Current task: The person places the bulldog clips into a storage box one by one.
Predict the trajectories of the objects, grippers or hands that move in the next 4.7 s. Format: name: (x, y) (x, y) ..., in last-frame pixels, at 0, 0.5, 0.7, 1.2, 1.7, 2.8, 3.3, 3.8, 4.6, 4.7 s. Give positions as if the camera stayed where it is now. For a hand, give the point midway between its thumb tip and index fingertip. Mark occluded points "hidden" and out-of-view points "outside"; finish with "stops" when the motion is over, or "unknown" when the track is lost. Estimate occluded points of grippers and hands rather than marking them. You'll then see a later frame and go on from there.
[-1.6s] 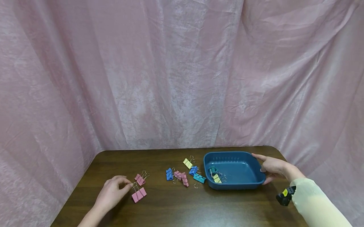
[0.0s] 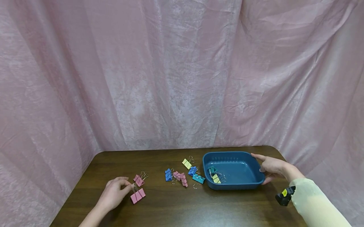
large pink binder clip: (138, 196) (139, 194) (140, 193) (141, 189) (144, 187) (153, 183) (162, 180) (169, 177) (179, 173) (181, 173)
left hand: (131, 186) (133, 184) (134, 183) (135, 179) (138, 177) (147, 175) (157, 171) (164, 167) (174, 163) (176, 163)

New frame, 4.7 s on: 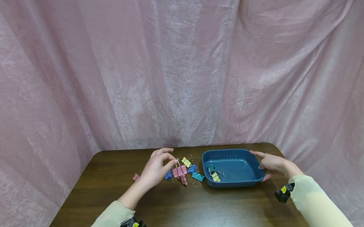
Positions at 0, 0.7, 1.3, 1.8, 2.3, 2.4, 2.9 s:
large pink binder clip: (180, 172) (187, 169) (195, 167) (205, 166) (210, 166) (211, 166) hidden
left hand: (175, 162) (182, 160) (191, 158) (201, 157) (207, 157) (208, 157) unknown

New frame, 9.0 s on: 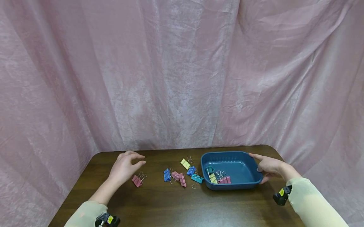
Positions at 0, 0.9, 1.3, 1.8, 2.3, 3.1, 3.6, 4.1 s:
left hand: (144, 159) (139, 169) (138, 171) (139, 172) (139, 173) (142, 174) (138, 172) (138, 170)

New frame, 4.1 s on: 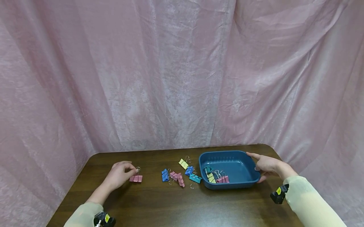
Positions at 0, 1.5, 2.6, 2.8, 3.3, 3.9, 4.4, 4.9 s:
pink binder clip: (136, 178) (151, 172) (169, 168) (173, 167) (181, 165) (192, 165) (200, 165) hidden
left hand: (136, 171) (150, 166) (168, 161) (171, 161) (179, 159) (190, 158) (199, 158) unknown

